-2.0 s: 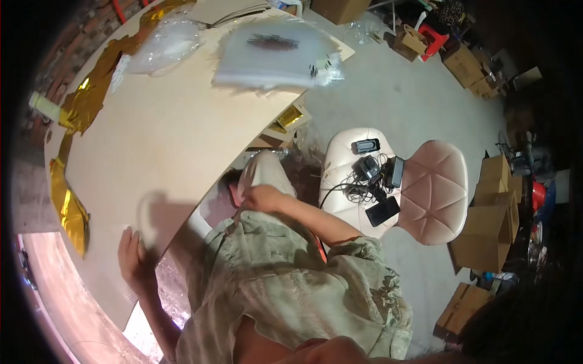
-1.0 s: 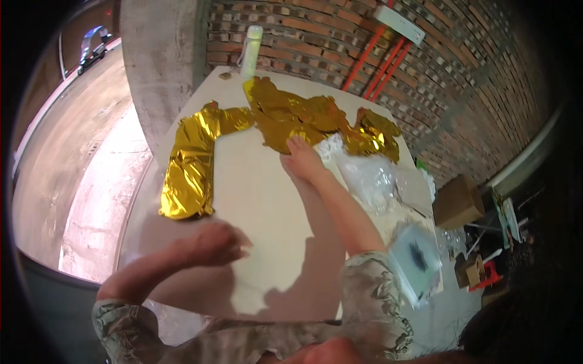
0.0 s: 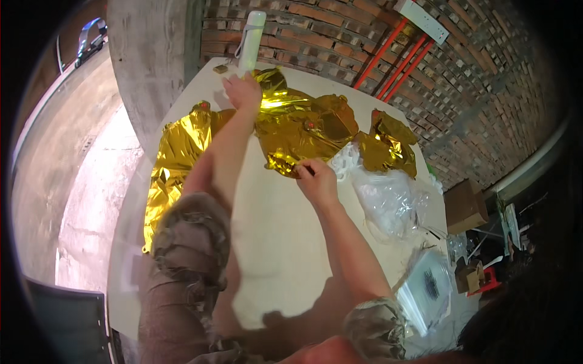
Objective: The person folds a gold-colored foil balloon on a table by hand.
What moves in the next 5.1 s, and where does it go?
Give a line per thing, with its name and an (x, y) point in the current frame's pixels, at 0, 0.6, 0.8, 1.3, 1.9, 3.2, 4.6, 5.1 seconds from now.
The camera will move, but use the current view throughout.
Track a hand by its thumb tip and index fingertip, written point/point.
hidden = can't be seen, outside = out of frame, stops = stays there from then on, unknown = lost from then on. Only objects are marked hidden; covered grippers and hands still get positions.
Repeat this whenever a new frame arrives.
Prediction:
gold foil letter A balloon: (299, 127) (346, 104) (397, 78) (433, 197) (298, 287) (307, 274) stops
gold foil character balloon: (387, 144) (387, 144) (387, 144) (387, 144) (387, 144) (434, 150) (446, 197) (500, 276)
left hand: (258, 75)/(249, 75) (287, 163)/(285, 151) (287, 163)/(285, 145) (332, 191)/(339, 145) (244, 297)/(262, 274) (341, 233)/(333, 198) (367, 199)/(350, 190) (364, 128)/(361, 131)
right hand: (300, 168)/(301, 165) (419, 67)/(424, 69) (515, 58)/(510, 59) (490, 212)/(502, 216) (339, 302)/(348, 278) (465, 147)/(465, 138) (489, 226)/(493, 220) (507, 305)/(509, 295)

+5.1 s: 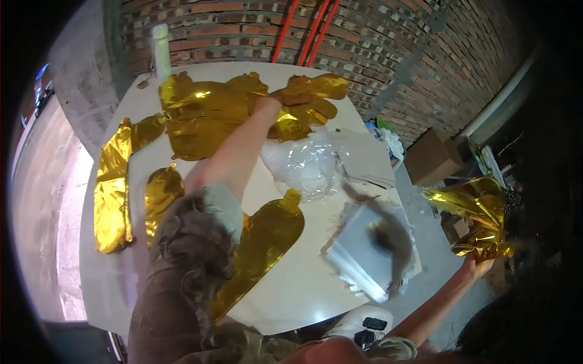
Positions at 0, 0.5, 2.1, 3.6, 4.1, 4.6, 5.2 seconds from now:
gold foil character balloon: (475, 214) (387, 260) (228, 247) (182, 253) (180, 232) stops
left hand: (274, 95)/(275, 99) (379, 178)/(356, 193) (188, 305)/(184, 278) (163, 299)/(162, 277) (160, 295)/(160, 272) (163, 296)/(163, 272) (115, 247)/(112, 228)
right hand: (494, 246)/(493, 235) (417, 263)/(423, 256) (250, 170)/(253, 168) (210, 318)/(187, 283) (205, 309)/(182, 275) unknown

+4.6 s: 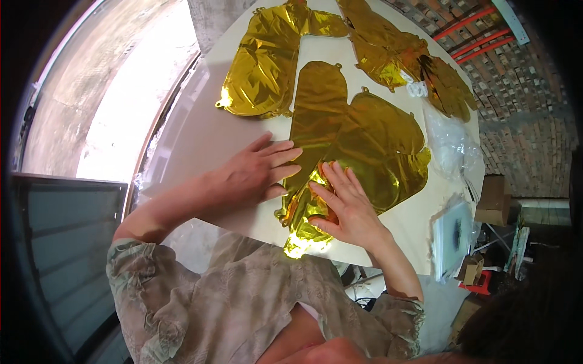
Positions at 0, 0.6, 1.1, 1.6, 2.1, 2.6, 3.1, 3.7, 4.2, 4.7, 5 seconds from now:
gold foil L-shaped balloon: (266, 55) (266, 55) (271, 48) (272, 46) (271, 48) (272, 46) (283, 39) (514, 44) (498, 162) (525, 187) (387, 159)
left hand: (280, 193)/(296, 167) (233, 117)/(243, 94) (237, 104)/(237, 100) (248, 116)/(248, 106) (254, 93)/(243, 96) (249, 91)/(244, 70) (268, 92)/(262, 83) (359, 102)/(361, 36) (442, 153)/(444, 136) (493, 96)/(497, 93) (374, 96)/(381, 100)

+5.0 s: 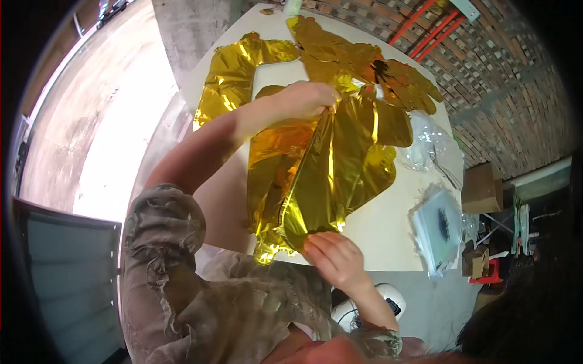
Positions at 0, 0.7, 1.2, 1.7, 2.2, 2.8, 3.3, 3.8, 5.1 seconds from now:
gold foil letter A balloon: (273, 150) (273, 150) (273, 150) (273, 150) (273, 150) (275, 140) (276, 132) (290, 142) (294, 172)
gold foil L-shaped balloon: (344, 159) (321, 168) (319, 166) (323, 163) (324, 163) (332, 164) stops
left hand: (325, 106)/(332, 109) (276, 144)/(284, 137) (252, 180)/(260, 167) (257, 179)/(264, 161) (266, 138)/(268, 119) (269, 116)/(262, 100) (278, 102)/(270, 99) (303, 112)/(303, 119) (307, 150)/(307, 126)
right hand: (317, 253)/(312, 244) (296, 247)/(291, 239) (271, 255)/(263, 224) (271, 253)/(263, 218) (277, 223)/(273, 193) (280, 224)/(277, 192) (280, 224)/(277, 193) (280, 224)/(277, 192) (289, 248)/(287, 221)

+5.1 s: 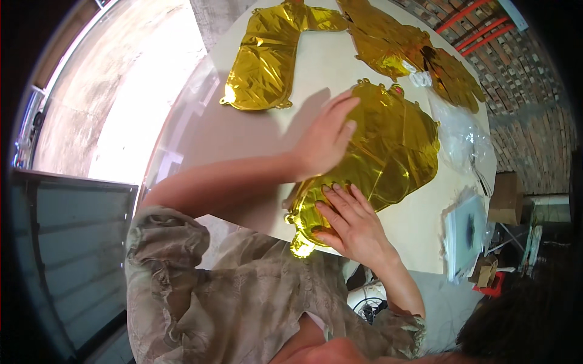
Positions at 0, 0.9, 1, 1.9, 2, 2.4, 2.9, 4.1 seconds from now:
gold foil L-shaped balloon: (375, 146) (375, 146) (375, 146) (375, 146) (375, 146) (375, 146) (374, 156) (378, 163)
left hand: (353, 130)/(356, 103) (332, 180)/(351, 160) (332, 181)/(351, 162) (353, 144)/(365, 125) (351, 145)/(364, 124) (350, 151)/(368, 128) (350, 153)/(368, 129) (353, 160)/(369, 137)
right hand: (318, 235)/(321, 205) (303, 242)/(301, 214) (300, 242)/(298, 214) (305, 234)/(310, 199) (321, 224)/(333, 190) (342, 211)/(353, 187) (377, 90)/(375, 80) (375, 95)/(378, 94)

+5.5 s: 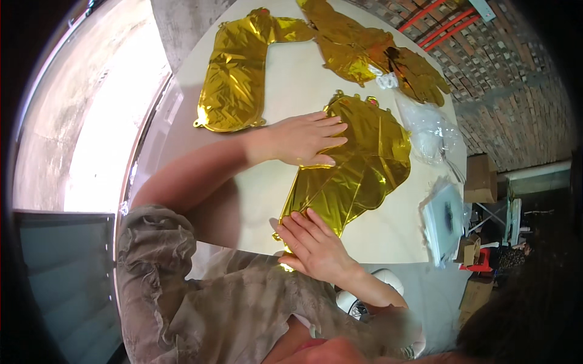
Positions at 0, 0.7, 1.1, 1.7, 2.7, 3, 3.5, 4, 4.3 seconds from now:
gold foil L-shaped balloon: (353, 162) (353, 162) (353, 162) (353, 162) (353, 162) (353, 162) (345, 171) (330, 173) (333, 176)
right hand: (281, 258)/(280, 227) (302, 260)/(308, 224) (293, 265)/(300, 227) (281, 263)/(281, 228) (271, 260)/(279, 229) (338, 216)/(336, 195) (395, 154)/(403, 152) (346, 106)/(359, 91) (361, 168)/(370, 146)

